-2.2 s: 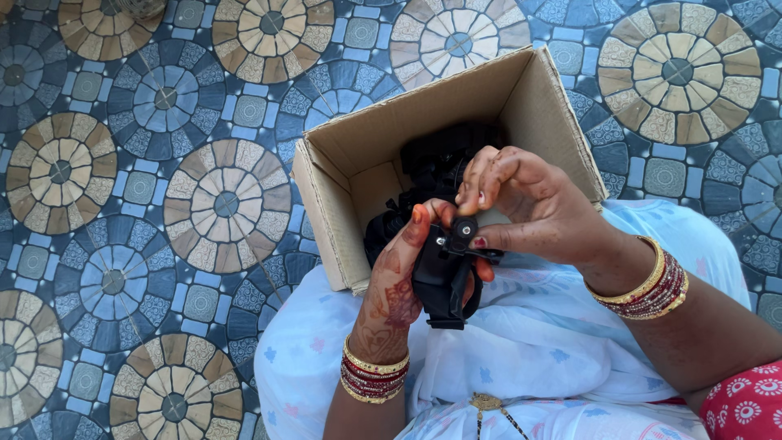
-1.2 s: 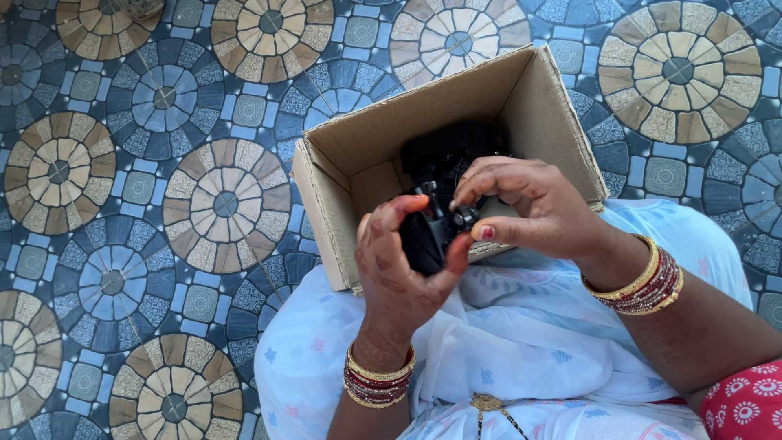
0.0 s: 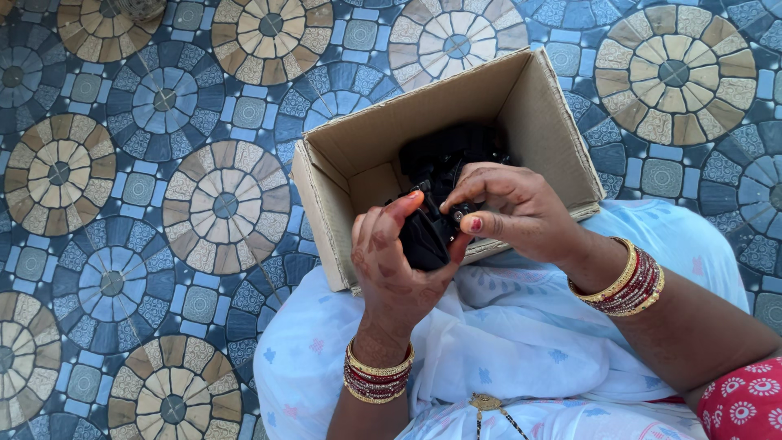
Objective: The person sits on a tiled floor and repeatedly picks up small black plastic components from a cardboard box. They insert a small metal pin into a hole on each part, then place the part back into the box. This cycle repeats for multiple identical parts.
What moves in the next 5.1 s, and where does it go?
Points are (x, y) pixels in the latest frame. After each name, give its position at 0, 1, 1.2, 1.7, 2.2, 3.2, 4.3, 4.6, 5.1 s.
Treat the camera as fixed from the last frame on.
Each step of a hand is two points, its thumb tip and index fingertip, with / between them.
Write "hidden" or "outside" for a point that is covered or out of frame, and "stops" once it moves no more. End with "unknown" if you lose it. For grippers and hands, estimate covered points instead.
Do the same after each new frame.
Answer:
black plastic mount with thumb screw: (425, 232) (448, 199) (460, 189) (437, 214) (438, 225) (440, 244) (438, 226) stops
left hand: (470, 232)/(411, 202) (396, 200)/(398, 171) (431, 210)/(438, 185) (443, 213)/(419, 170) (460, 223)/(441, 187) (432, 212)/(443, 193) (431, 214)/(423, 173) (425, 212)/(421, 173) (426, 208)/(421, 178)
right hand: (470, 223)/(453, 212) (475, 173)/(467, 161) (485, 157)/(480, 146) (462, 196)/(462, 184) (466, 189)/(481, 196) (454, 238)/(480, 205) (457, 205)/(461, 191) (457, 201)/(468, 180) (471, 181)/(461, 173)

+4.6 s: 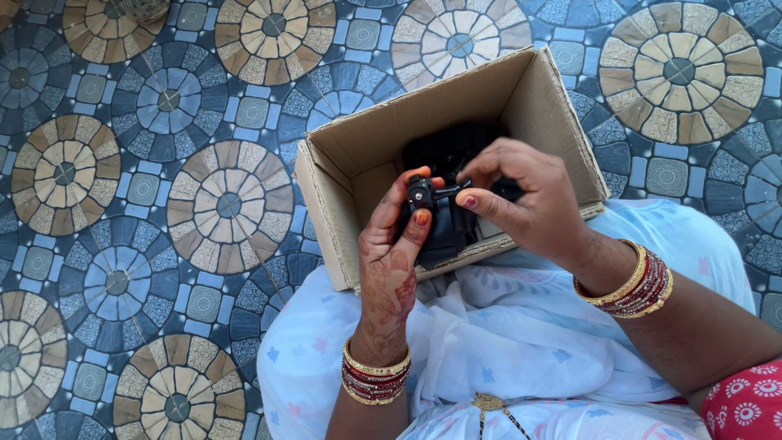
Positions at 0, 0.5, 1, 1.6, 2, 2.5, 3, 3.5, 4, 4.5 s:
black plastic mount with thumb screw: (436, 224) (435, 224) (435, 220) (436, 218) (438, 219) (437, 219) (435, 219) (436, 224) (459, 242) (465, 234)
left hand: (426, 212)/(423, 172) (427, 208)/(423, 178) (428, 208)/(419, 178) (428, 210)/(420, 181) (431, 208)/(422, 180) (424, 207)/(414, 181) (428, 207)/(418, 181) (421, 207)/(419, 184) (472, 226)/(469, 200) (479, 225)/(469, 198)
right hand: (459, 200)/(469, 180) (472, 181)/(462, 173) (469, 194)/(469, 183) (473, 194)/(465, 180) (470, 198)/(463, 172) (467, 201)/(462, 176) (473, 193)/(467, 175) (460, 193)/(464, 185) (461, 227)/(490, 212) (475, 177)/(485, 203)

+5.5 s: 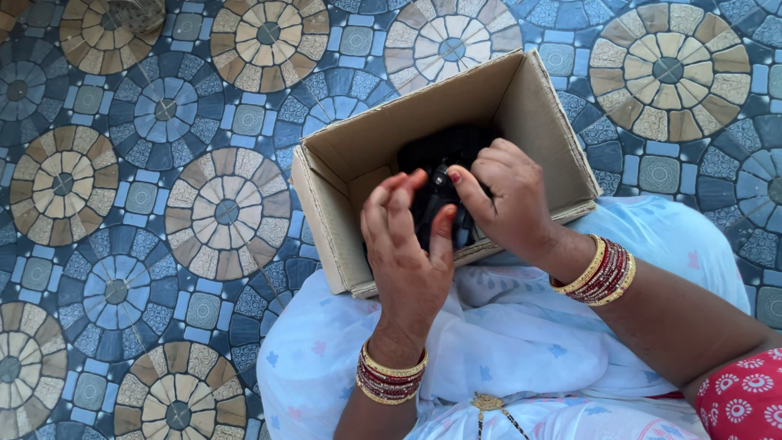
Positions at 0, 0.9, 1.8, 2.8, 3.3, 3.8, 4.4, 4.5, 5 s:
black plastic mount with thumb screw: (440, 210) (455, 211) (446, 231) (458, 221) (368, 188) (369, 199) (367, 217) (358, 217) (354, 214)
left hand: (450, 206)/(415, 179) (510, 249)/(508, 229) (458, 238)/(452, 203) (463, 219)/(448, 192) (364, 200)/(346, 170) (359, 198)/(342, 174) (363, 194)/(355, 178) (362, 194)/(355, 179) (373, 199)/(367, 182)
right hand: (454, 172)/(478, 188) (448, 181)/(479, 196) (466, 182)/(473, 194) (465, 183)/(480, 188) (459, 149)/(475, 142) (483, 204)/(457, 189) (471, 201)/(469, 181) (465, 188)/(465, 175) (476, 223)/(456, 203)

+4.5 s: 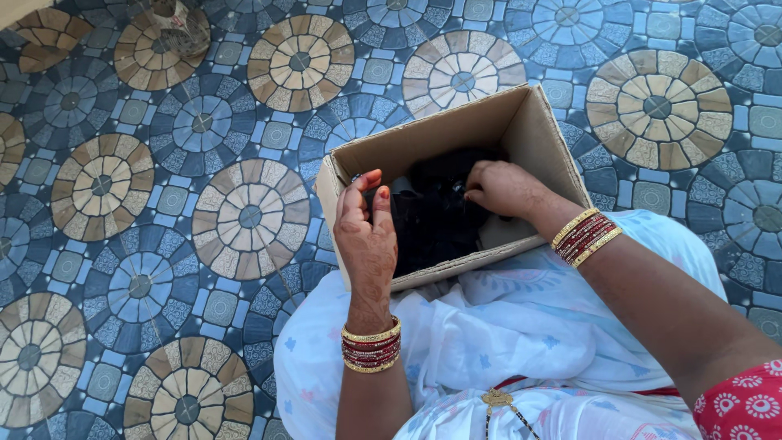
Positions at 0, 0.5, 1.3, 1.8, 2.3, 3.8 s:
black plastic mount with thumb screw: (376, 208) (374, 205) (382, 210) (399, 178) (384, 211) (384, 211)
black plastic mount with thumb screw: hidden hidden hidden (466, 190) (459, 201) (450, 217)
left hand: (382, 187)/(377, 174) (392, 191)/(387, 178) (372, 195)/(369, 183) (410, 195)/(392, 175) (458, 220)/(436, 208) (435, 193)/(451, 194)
right hand: (470, 202)/(470, 191) (479, 234)/(461, 216) (498, 244)/(483, 248) (475, 181)/(491, 174) (497, 153)/(490, 164) (457, 192)/(476, 187)

